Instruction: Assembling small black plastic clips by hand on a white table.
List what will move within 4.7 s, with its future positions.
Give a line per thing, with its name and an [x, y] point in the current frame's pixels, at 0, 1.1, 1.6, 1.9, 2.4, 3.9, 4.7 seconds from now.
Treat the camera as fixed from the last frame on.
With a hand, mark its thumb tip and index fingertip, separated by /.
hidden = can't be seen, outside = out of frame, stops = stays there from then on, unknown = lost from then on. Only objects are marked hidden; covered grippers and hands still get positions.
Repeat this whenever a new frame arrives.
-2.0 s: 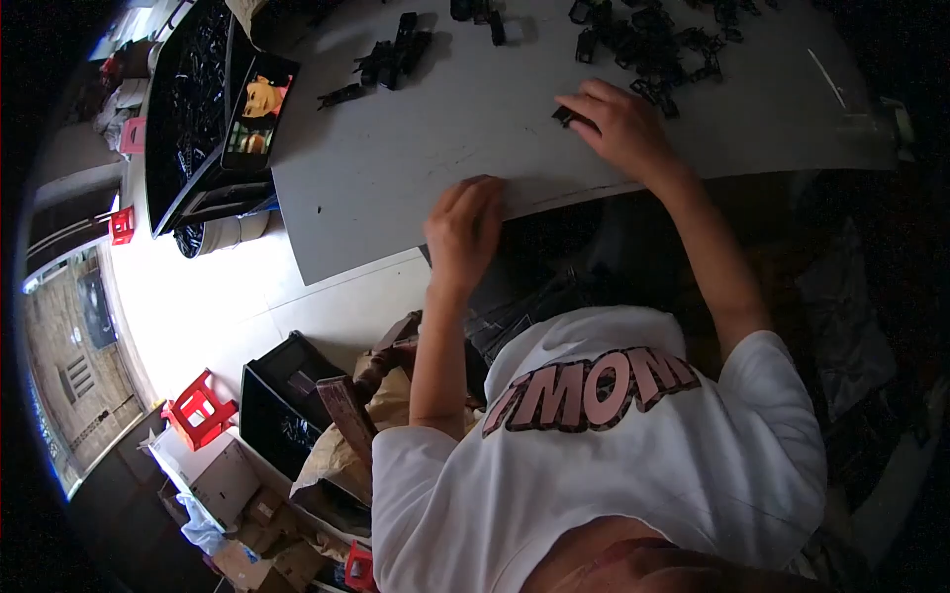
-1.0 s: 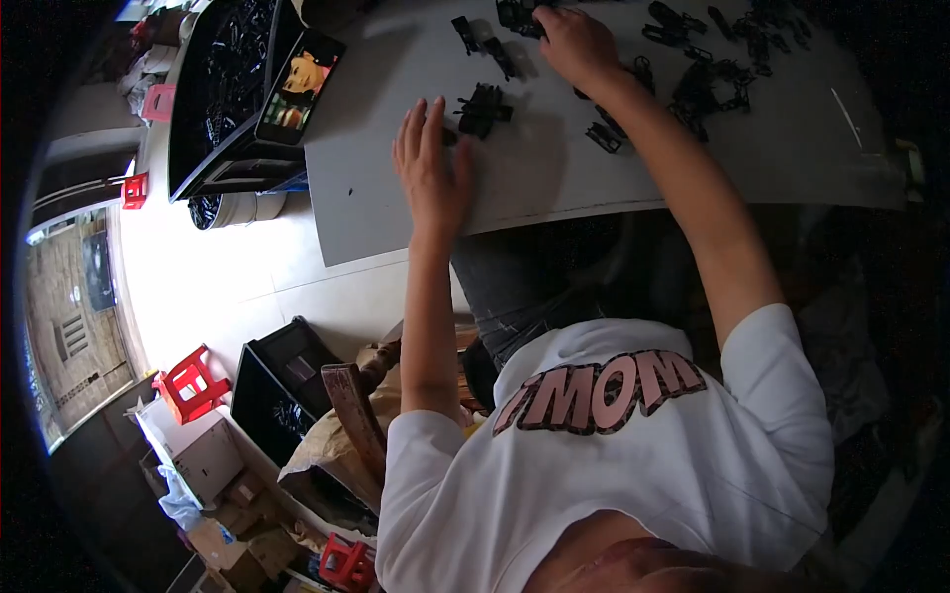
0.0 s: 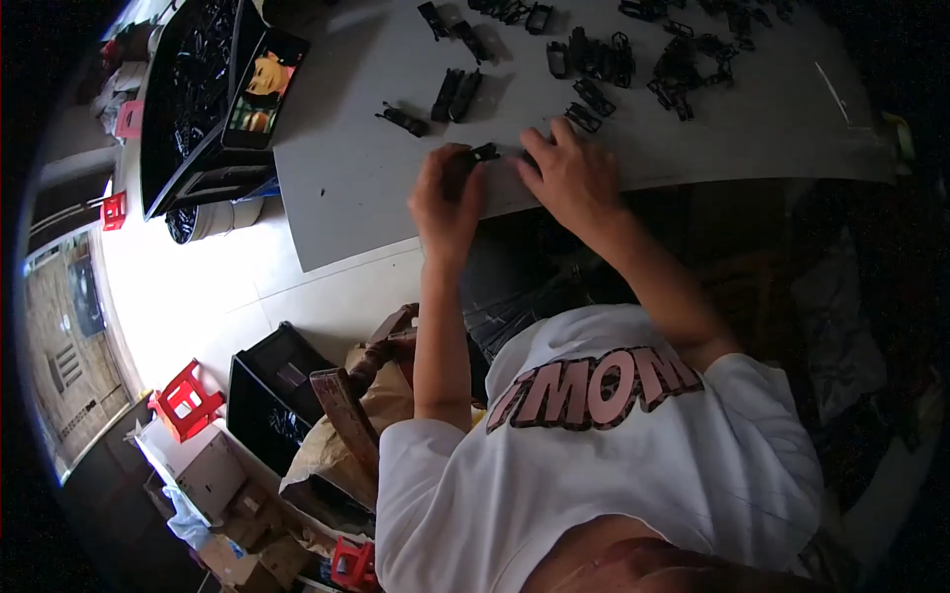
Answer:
long black plastic clip base: [475, 154] [513, 159] [514, 167] [517, 167] [532, 144] hidden hidden
long black plastic clip base: [465, 95] [465, 95] [465, 95] [465, 95] [465, 95] [465, 95] [487, 106]
small black slotted clip insert: [594, 96] [594, 96] [594, 96] [594, 96] [596, 96] [576, 110] [578, 116]
black plastic clip cover: [583, 117] [583, 129] [553, 157] hidden hidden hidden hidden
black plastic clip cover: [558, 59] [558, 59] [558, 59] [558, 59] [558, 59] [558, 59] [647, 111]
left hand: [473, 167]/[458, 151] [506, 174]/[499, 147] [532, 177]/[527, 151] [533, 173]/[526, 148] [525, 108]/[534, 105] [538, 134]/[528, 119] [475, 128]/[462, 112]
right hand: [527, 161]/[535, 141] [584, 138]/[591, 116] [556, 175]/[541, 155] [550, 178]/[546, 153] [597, 110]/[612, 91] [566, 106]/[586, 92] [644, 109]/[653, 104]

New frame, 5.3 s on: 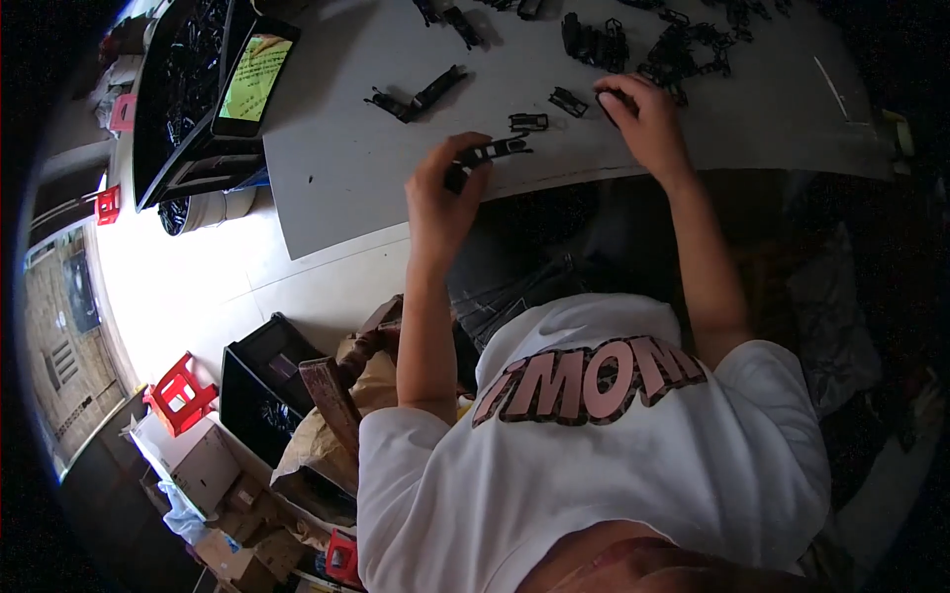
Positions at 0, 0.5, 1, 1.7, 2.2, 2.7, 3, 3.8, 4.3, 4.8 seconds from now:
long black plastic clip base: [490, 151] [524, 170] [526, 170] [522, 167] [525, 180] [516, 171] [462, 188] hidden hidden hidden
long black plastic clip base: [438, 87] [438, 87] [438, 87] [438, 87] [438, 87] [438, 87] [438, 87] [451, 117] [482, 154] [529, 177]
small black slotted clip insert: [568, 102] [568, 102] [563, 98] [562, 148] hidden hidden hidden hidden hidden hidden
small black slotted clip insert: [528, 122] [528, 122] [528, 122] [528, 122] [528, 122] [528, 122] [528, 122] [528, 125] [523, 145] hidden
black plastic clip cover: [616, 101] [629, 112] [571, 99] [560, 142] hidden hidden hidden hidden hidden hidden
black plastic clip cover: hidden hidden hidden hidden hidden hidden [574, 26] [542, 125] [530, 142] [569, 174]
left hand: [483, 169]/[476, 141] [516, 188]/[518, 159] [520, 187]/[522, 159] [521, 185]/[518, 155] [538, 181]/[532, 147] [505, 168]/[512, 161] [461, 159]/[459, 155] [449, 142]/[434, 127] [492, 167]/[482, 141] [530, 184]/[525, 158]
right hand: [605, 96]/[601, 84] [617, 108]/[623, 86] [563, 103]/[573, 84] [565, 151]/[554, 123] [557, 183]/[540, 154] [558, 138]/[562, 121] [571, 33]/[590, 27] [547, 131]/[537, 105] [538, 154]/[522, 127] [554, 196]/[560, 175]

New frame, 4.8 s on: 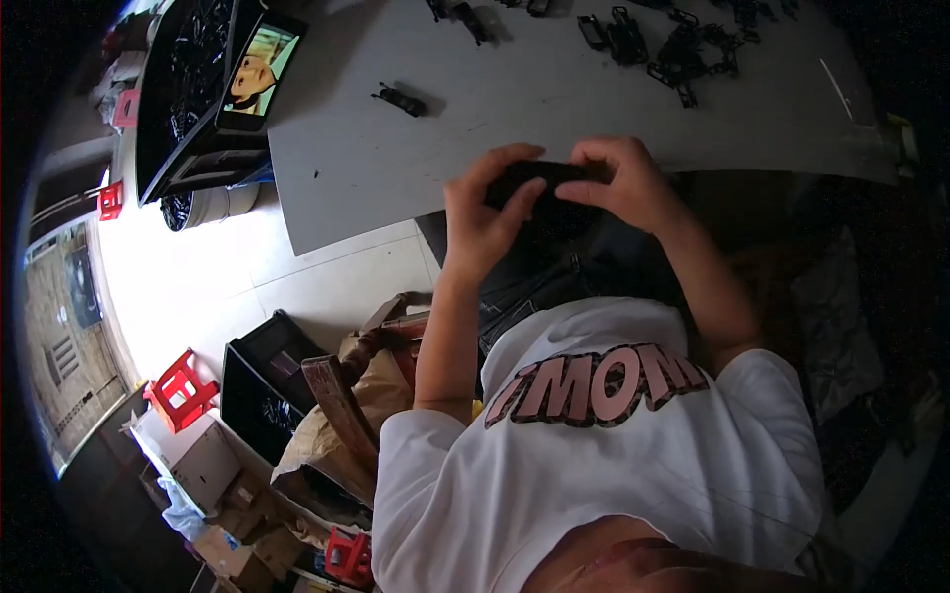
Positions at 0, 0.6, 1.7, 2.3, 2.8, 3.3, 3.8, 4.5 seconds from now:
long black plastic clip base: [537, 175] [530, 208] hidden hidden hidden hidden hidden hidden
long black plastic clip base: [471, 22] [471, 22] [476, 41] [481, 157] [509, 177] [523, 166] [533, 171] [444, 171]
small black slotted clip insert: hidden [533, 9] [560, 141] [560, 141] [553, 144] [546, 168] hidden hidden
black plastic clip cover: hidden hidden [571, 74] [587, 128] [566, 147] [555, 170] [563, 178] hidden
left hand: [537, 183]/[532, 157] [550, 199]/[554, 183] [458, 41]/[465, 22] [451, 143]/[459, 141] [489, 158]/[490, 160] [506, 149]/[504, 153] [531, 159]/[525, 147] [425, 153]/[431, 138]
right hand: [561, 195]/[567, 174] [545, 12]/outside [568, 81]/[581, 56] [595, 138]/[595, 111] [569, 153]/[565, 127] [553, 181]/[545, 157] [555, 180]/[549, 155] [472, 17]/outside

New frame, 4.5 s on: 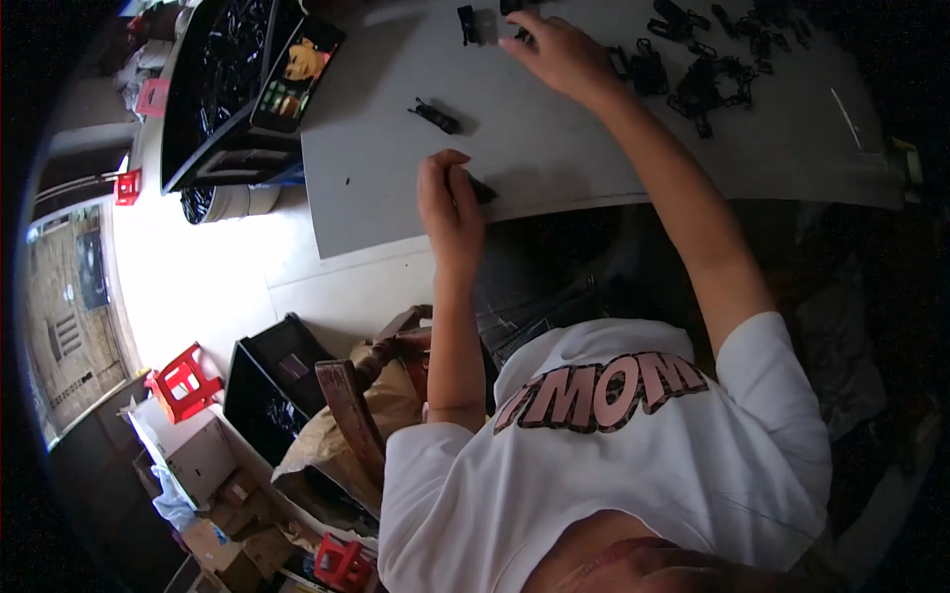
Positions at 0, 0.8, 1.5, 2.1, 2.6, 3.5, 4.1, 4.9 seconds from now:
long black plastic clip base: [435, 116] [466, 131] [525, 157] [519, 161] [527, 168] [535, 177] [537, 160] [479, 67]
small black slotted clip insert: [522, 36] [597, 151] [597, 151] [597, 151] [597, 151] hidden hidden hidden
small black slotted clip insert: hidden hidden [630, 125] [591, 129] stops
black plastic clip cover: [613, 63] [613, 63] [613, 63] [589, 50] [620, 151] hidden hidden hidden
left hand: [456, 170]/[462, 156] [444, 159]/[446, 144] [487, 180]/[503, 170] [510, 180]/[505, 167] [514, 182]/[510, 166] [540, 194]/[537, 164] [518, 164]/[524, 152] [469, 38]/[456, 34]
right hand: [504, 41]/[511, 22] [692, 123]/[705, 117] [632, 129]/[625, 115] [594, 66]/[588, 35] [622, 161]/[622, 134] [561, 193]/[550, 168] [585, 151]/[593, 135] [624, 83]/[639, 84]

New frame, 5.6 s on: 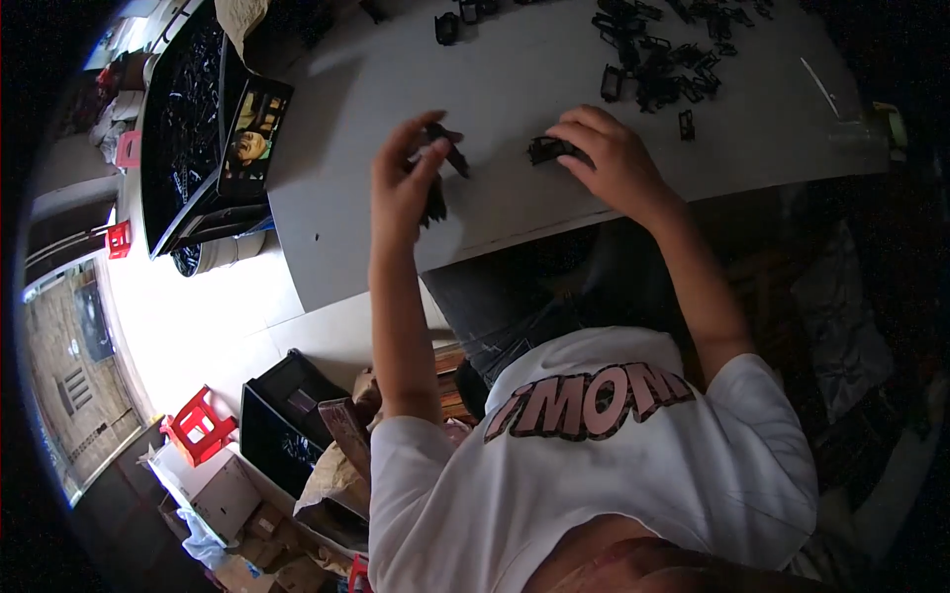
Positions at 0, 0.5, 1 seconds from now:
long black plastic clip base: [447, 150] [505, 180] [498, 181]
small black slotted clip insert: [546, 151] [541, 169] [558, 157]
black plastic clip cover: [564, 148] [558, 173] [568, 159]
left hand: [448, 144]/[444, 120] [492, 194]/[487, 166] [486, 201]/[480, 172]
right hand: [563, 159]/[555, 133] [555, 177]/[546, 154] [568, 166]/[561, 141]

